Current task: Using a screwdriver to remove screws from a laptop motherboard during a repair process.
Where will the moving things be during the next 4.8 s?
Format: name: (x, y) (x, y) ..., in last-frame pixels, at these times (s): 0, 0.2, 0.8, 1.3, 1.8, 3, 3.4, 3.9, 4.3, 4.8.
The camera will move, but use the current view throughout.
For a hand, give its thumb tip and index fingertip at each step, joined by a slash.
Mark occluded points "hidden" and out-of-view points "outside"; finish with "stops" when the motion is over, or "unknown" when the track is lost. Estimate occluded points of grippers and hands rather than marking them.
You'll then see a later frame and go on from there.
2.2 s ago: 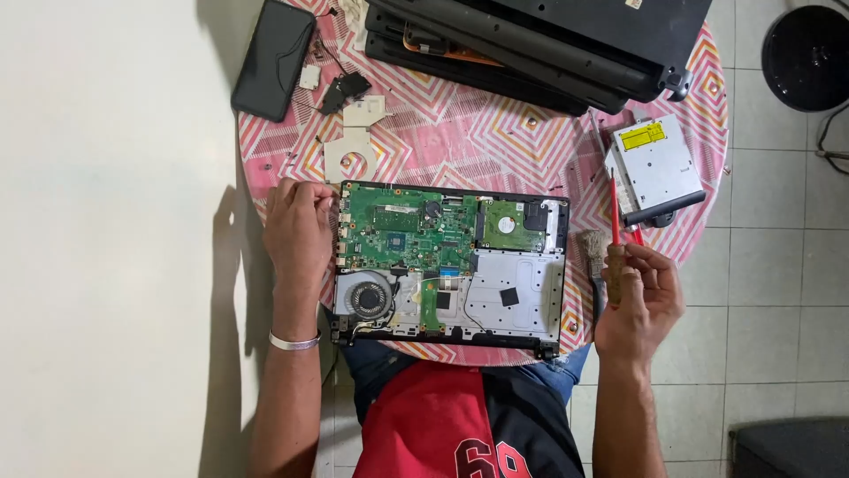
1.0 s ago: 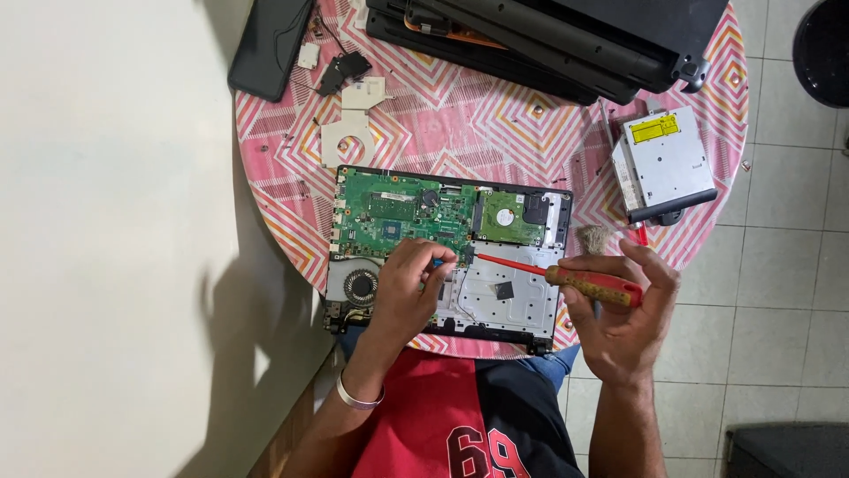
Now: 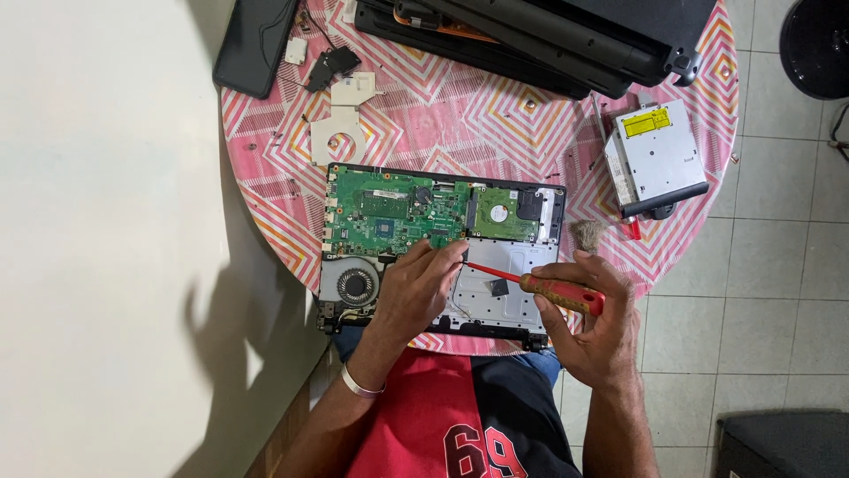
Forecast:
red screwdriver: (529, 283) (529, 282) (516, 282) (514, 285) (512, 283) (497, 274) (478, 271) (464, 277) (479, 279) (469, 286)
left hand: (460, 261)/(471, 247) (456, 263)/(471, 250) (455, 262)/(468, 245) (450, 264)/(464, 246) (448, 265)/(466, 251) (462, 271)/(475, 257) (468, 263)/(471, 251) (465, 267)/(475, 255) (482, 282)/(485, 268) (485, 289)/(474, 273)
right hand: (533, 298)/(573, 255) (534, 295)/(573, 254) (520, 294)/(546, 256) (519, 296)/(543, 257) (517, 294)/(540, 253) (488, 279)/(488, 254) (489, 283)/(463, 231) (476, 299)/(455, 253) (465, 307)/(457, 253) (460, 309)/(441, 276)

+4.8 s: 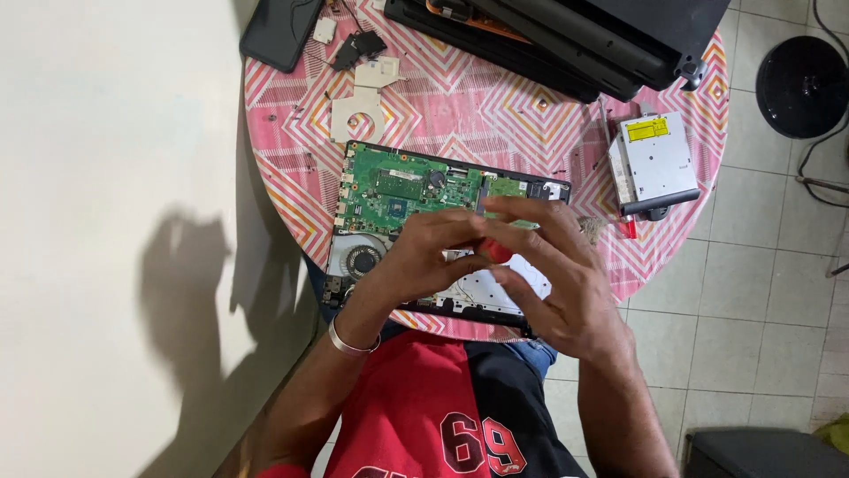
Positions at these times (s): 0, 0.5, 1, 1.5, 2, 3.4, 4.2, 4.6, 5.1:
red screwdriver: (491, 250) (490, 245) (488, 247) (490, 255) (493, 261) (511, 252) (496, 259) stops
left hand: (500, 260)/(492, 243) (497, 250)/(502, 195) (491, 254)/(502, 183) (503, 273)/(508, 181) (504, 267)/(507, 194) (500, 259)/(506, 182) (479, 262)/(496, 178) (487, 265)/(501, 178) (488, 266)/(504, 184)
right hand: (487, 263)/(472, 232) (501, 250)/(480, 225) (493, 256)/(480, 245) (478, 265)/(473, 251) (462, 260)/(475, 247) (476, 245)/(493, 236) (485, 262)/(478, 250) (488, 264)/(473, 247) (490, 269)/(480, 246)

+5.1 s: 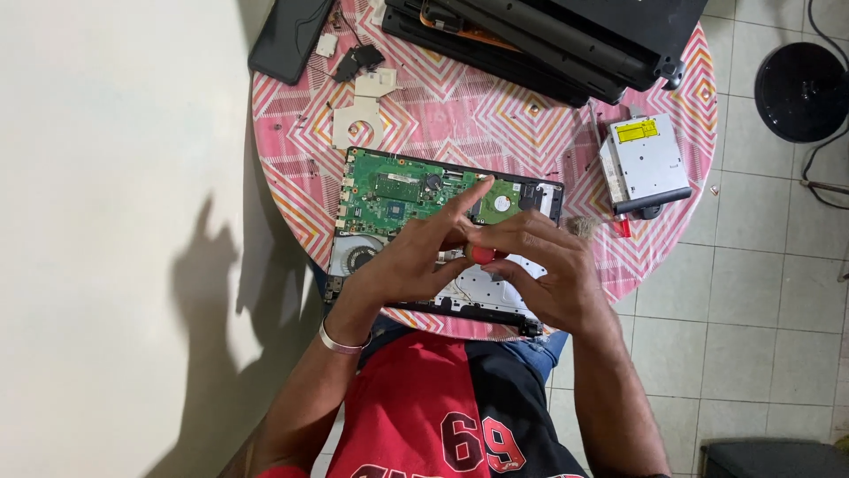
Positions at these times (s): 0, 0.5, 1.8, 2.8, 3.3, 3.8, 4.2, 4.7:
red screwdriver: (480, 252) (476, 252) (489, 251) (561, 207) (566, 214) stops
black smartphone: (291, 33) (291, 33) (291, 33) (291, 33) (291, 33) (291, 33) (291, 33) (296, 10)
left hand: (478, 261)/(489, 181) (477, 261)/(487, 185) (484, 261)/(495, 191) (314, 200)/(312, 182) (312, 204)/(317, 185) (327, 127)/(320, 84) (370, 100)/(366, 70) (311, 25)/(280, 9)
right hand: (477, 259)/(466, 237) (472, 262)/(460, 256) (467, 257)/(476, 235) (559, 233)/(553, 213) (564, 236)/(557, 219) (562, 241)/(559, 222) (560, 238)/(559, 218) (561, 234)/(559, 214)

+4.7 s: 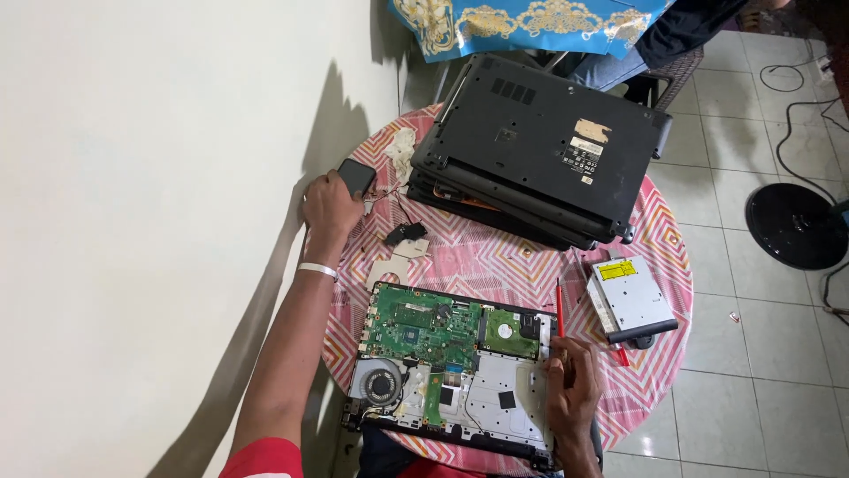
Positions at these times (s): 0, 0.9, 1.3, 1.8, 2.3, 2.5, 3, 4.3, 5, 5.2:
left hand: (357, 193)/(336, 183) (373, 199)/(339, 187) (337, 226)/(314, 202) (332, 299)/(344, 289) outside outside (327, 323)/(334, 317) (330, 318)/(336, 314) (328, 320)/(333, 311) (330, 316)/(330, 305)

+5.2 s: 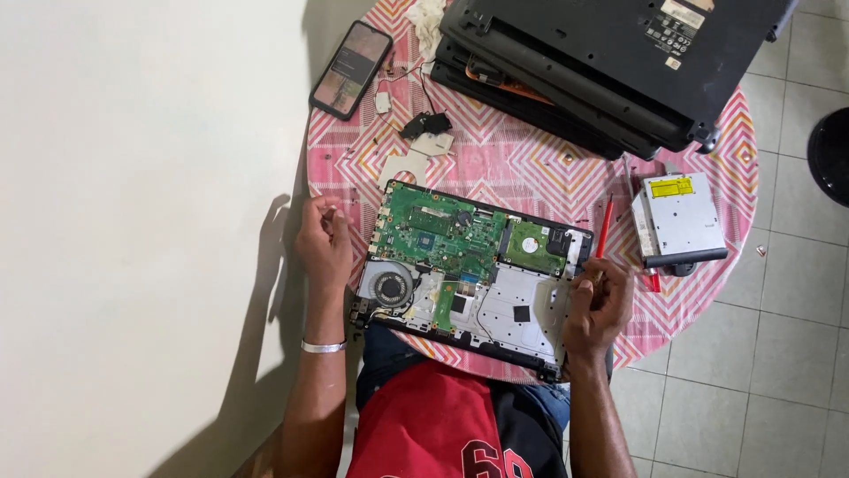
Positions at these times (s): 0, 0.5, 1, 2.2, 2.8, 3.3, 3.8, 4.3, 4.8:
red screwdriver: (598, 260) (601, 259) (601, 259) (600, 259) (601, 258) (599, 257) (633, 264) (662, 259) (636, 225)
left hand: (339, 213)/(339, 201) (356, 187)/(354, 186) (355, 180)/(350, 186) (375, 221)/(367, 221) (370, 213)/(368, 212) (377, 217)/(371, 212) (341, 204)/(337, 200) (344, 204)/(346, 195) (346, 205)/(349, 195)
right hand: (593, 281)/(593, 265) (596, 281)/(596, 263) (595, 279)/(594, 263) (595, 277)/(596, 261) (595, 275)/(595, 261) (592, 275)/(593, 262) (617, 280)/(626, 267) (649, 264)/(658, 257) (627, 222)/(628, 218)

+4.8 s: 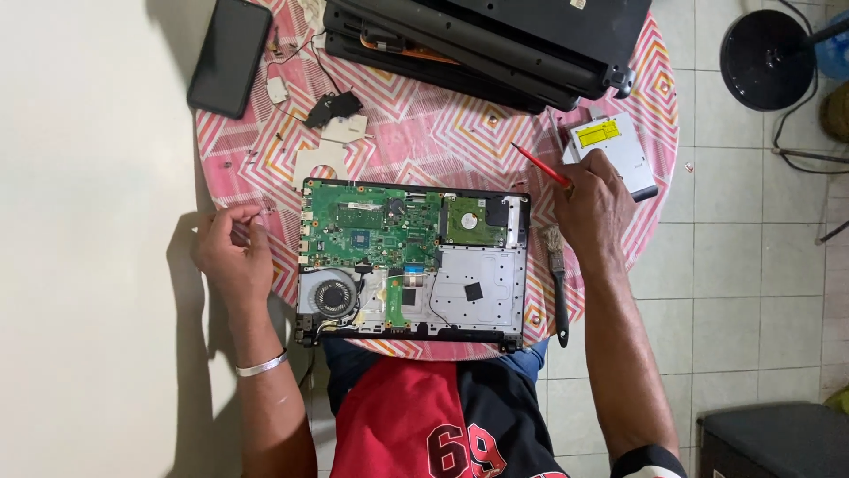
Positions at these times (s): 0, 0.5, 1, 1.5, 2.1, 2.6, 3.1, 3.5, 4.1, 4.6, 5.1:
red screwdriver: (566, 183) (562, 181) (566, 189) (589, 214) (561, 183) (561, 182) (571, 206) (586, 219) (592, 227) (574, 231) (528, 235)
left hand: (258, 220)/(257, 209) (253, 222)/(250, 211) (253, 177)/(254, 172) (279, 156)/(276, 154) (262, 160)/(258, 154) (268, 177)/(272, 173) (297, 185)/(290, 173) (307, 189)/(300, 172) (306, 186)/(306, 174) (302, 186)/(306, 176) (299, 184)/(306, 176)
right hand: (557, 182)/(558, 178) (557, 184)/(561, 175) (558, 189)/(559, 177) (576, 210)/(582, 198) (561, 184)/(559, 178) (556, 186)/(560, 177) (567, 204)/(567, 184) (578, 213)/(580, 192) (587, 224)/(584, 201) (570, 230)/(565, 211) (519, 234)/(519, 207)

